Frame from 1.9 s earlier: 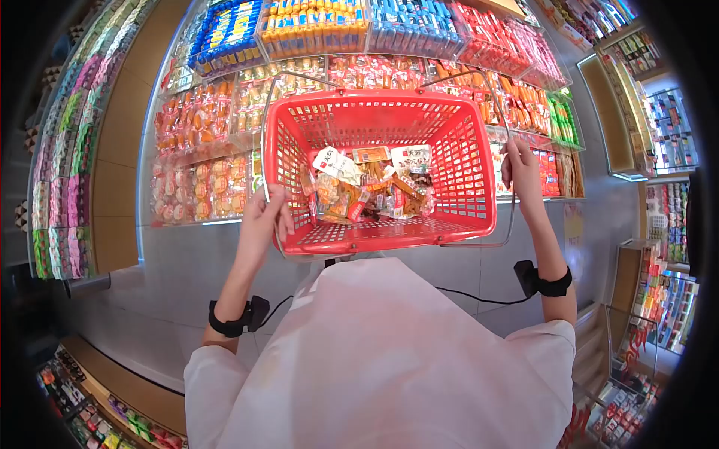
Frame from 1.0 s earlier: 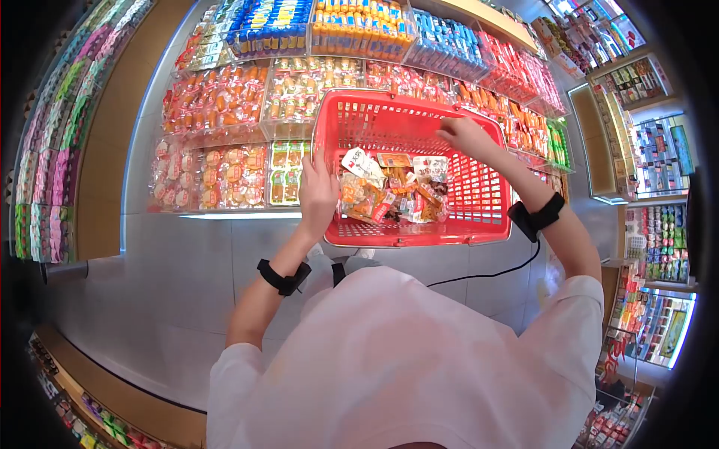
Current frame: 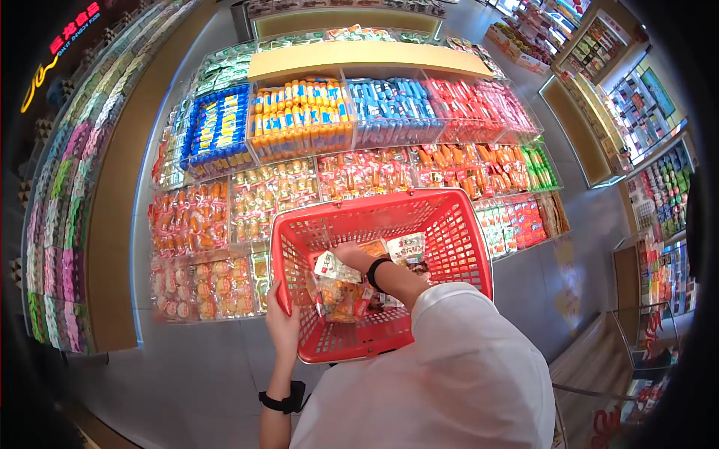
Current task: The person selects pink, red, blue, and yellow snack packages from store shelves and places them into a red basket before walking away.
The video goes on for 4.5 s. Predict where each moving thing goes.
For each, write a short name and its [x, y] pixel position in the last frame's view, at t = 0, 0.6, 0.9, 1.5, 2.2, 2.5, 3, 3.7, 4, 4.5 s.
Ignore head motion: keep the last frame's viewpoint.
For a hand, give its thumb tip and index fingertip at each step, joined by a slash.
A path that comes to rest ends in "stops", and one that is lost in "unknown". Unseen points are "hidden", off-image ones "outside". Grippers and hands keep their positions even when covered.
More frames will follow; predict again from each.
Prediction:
red plastic shopping basket: [380, 273] [379, 270] [380, 268] [396, 270] stops
pink wrapped sausage stick: hidden [352, 251] [378, 275] [537, 330] [597, 285] [603, 227] [591, 167] [518, 101] [513, 102] [506, 102]
left hand: [293, 305]/[277, 282] [291, 308]/[276, 286] [292, 306]/[277, 285] [351, 356]/[350, 351] [588, 293]/[584, 289] [595, 238]/[592, 235] [577, 195]/[573, 191] [539, 196]/[536, 194] [536, 197]/[532, 197] [530, 202]/[526, 201]
right hand: [334, 255]/[333, 253] [365, 246]/[375, 244] [405, 277]/[399, 279] [545, 324]/[534, 323] [597, 266]/[589, 268] [602, 213]/[596, 219] [584, 168]/[579, 165] [510, 97]/[510, 92] [507, 97]/[505, 94] [498, 98]/[495, 92]

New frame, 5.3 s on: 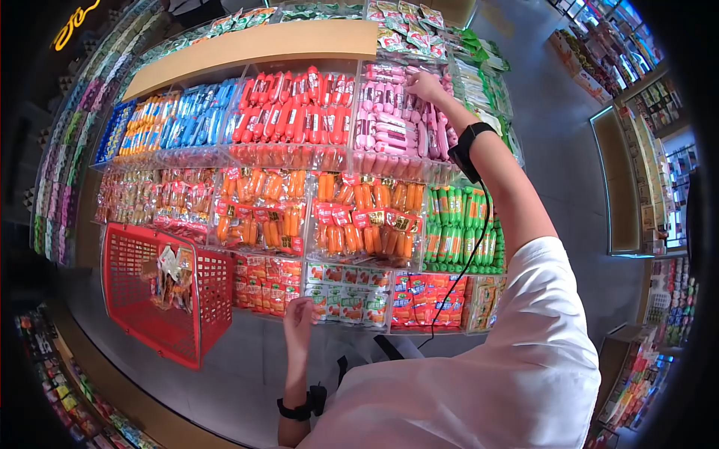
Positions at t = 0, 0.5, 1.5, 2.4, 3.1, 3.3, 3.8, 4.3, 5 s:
left hand: [308, 303]/[310, 299] [303, 303]/[306, 300] [309, 296]/[312, 294] [310, 300]/[313, 298] [309, 307]/[311, 306] [311, 314]/[312, 312] [311, 318]/[313, 316] [309, 311]/[310, 310] [318, 313]/[319, 310]
right hand: [404, 89]/[410, 86] [413, 106]/[425, 99] [433, 85]/[422, 78] [433, 82]/[424, 79] [429, 129]/[427, 118] [420, 128]/[426, 121] [418, 128]/[423, 119] [424, 113]/[426, 110] [416, 114]/[416, 98]

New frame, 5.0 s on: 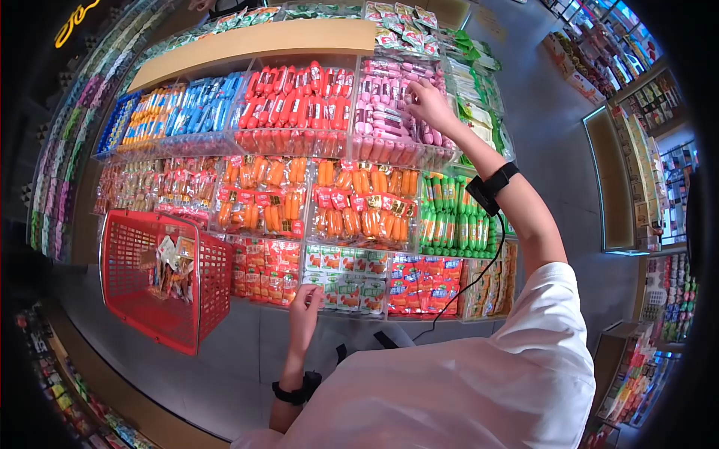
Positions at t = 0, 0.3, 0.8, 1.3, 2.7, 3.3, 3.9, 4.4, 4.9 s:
left hand: [318, 291]/[319, 289] [324, 281]/[325, 278] [384, 160]/[385, 141] [383, 161]/[383, 127] [377, 161]/[383, 126] [374, 163]/[382, 128] [269, 320]/[264, 308] [206, 350]/[202, 342] [201, 320]/[192, 306]
right hand: [410, 103]/[411, 89] [423, 130]/[413, 122] [409, 115]/[408, 107] [403, 104]/[405, 98] [402, 114]/[402, 107] [457, 141]/[458, 141] [407, 291]/[408, 287] [292, 306]/[298, 299] [303, 133]/[309, 137]

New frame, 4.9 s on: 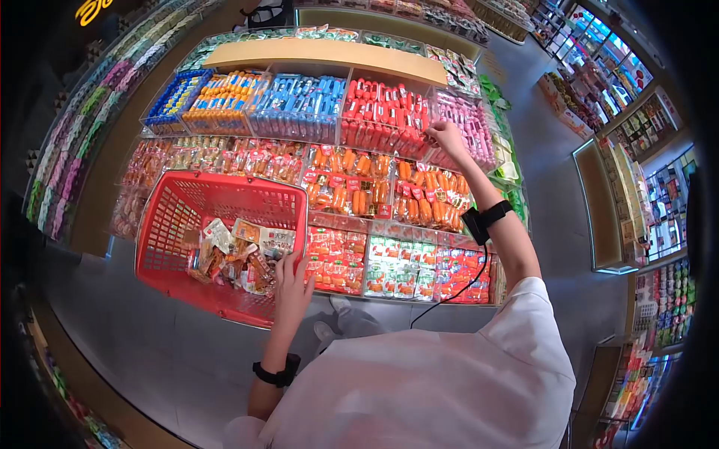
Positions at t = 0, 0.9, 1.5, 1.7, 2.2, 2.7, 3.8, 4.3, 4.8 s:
red wrapped sausage stick: [418, 126] [402, 116] [401, 114] [392, 118] stops
left hand: [311, 276]/[306, 260] [378, 115]/[378, 107] [396, 105]/[400, 100] [378, 103]/[381, 99] [377, 105]/[380, 100] [379, 105]/[380, 101] [382, 105]/[381, 99] [388, 115]/[383, 102] [387, 115]/[386, 104]
right hand: [425, 128]/[425, 133] [408, 121]/[412, 117] [404, 112]/[406, 118] [405, 115]/[410, 121] [403, 111]/[410, 111] [389, 108]/[391, 104] [399, 112]/[400, 106] stops

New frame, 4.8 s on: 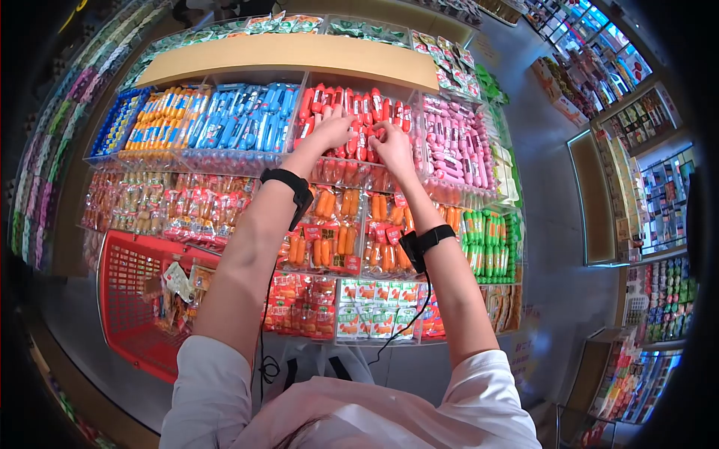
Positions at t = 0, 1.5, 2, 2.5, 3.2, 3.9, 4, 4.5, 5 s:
left hand: [354, 138]/[354, 119] [353, 137]/[356, 125] [324, 117]/[321, 115] [322, 122]/[318, 119] stops
right hand: [375, 139]/[378, 130] [375, 140]/[380, 128] [378, 130]/[382, 126] [356, 106]/[360, 101] [345, 110]/[355, 111] [381, 95]/[388, 97] [381, 103]/[392, 105] [384, 106]/[396, 108] [383, 109]/[396, 113]

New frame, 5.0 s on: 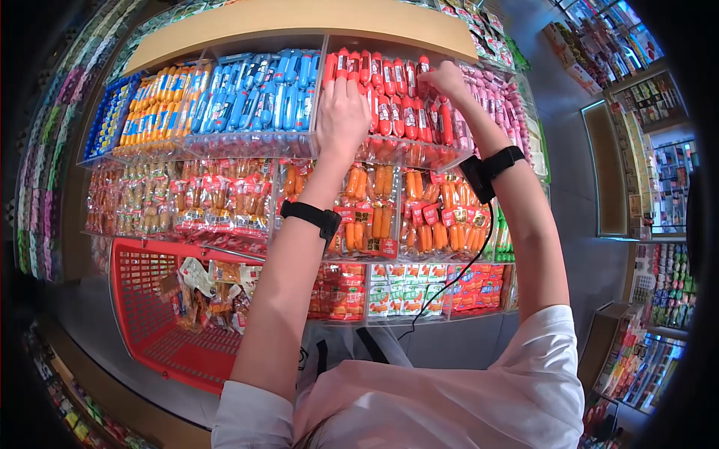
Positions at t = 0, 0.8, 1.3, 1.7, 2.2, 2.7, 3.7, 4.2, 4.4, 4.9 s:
left hand: [359, 94]/[355, 93] [358, 93]/[354, 94] [359, 93]/[354, 94] [359, 93]/[354, 94] [359, 92]/[352, 93] [363, 101]/[356, 96] [126, 386]/[131, 381] [121, 345]/[123, 341] stops
right hand: [418, 78]/[431, 82] [442, 107]/[442, 104] [439, 115]/[437, 98] [436, 114]/[443, 94] [430, 114]/[432, 99] [432, 118]/[439, 94] [180, 342]/[185, 331] [178, 332]/[182, 324] [171, 319]/[168, 313] [170, 311]/[167, 307]

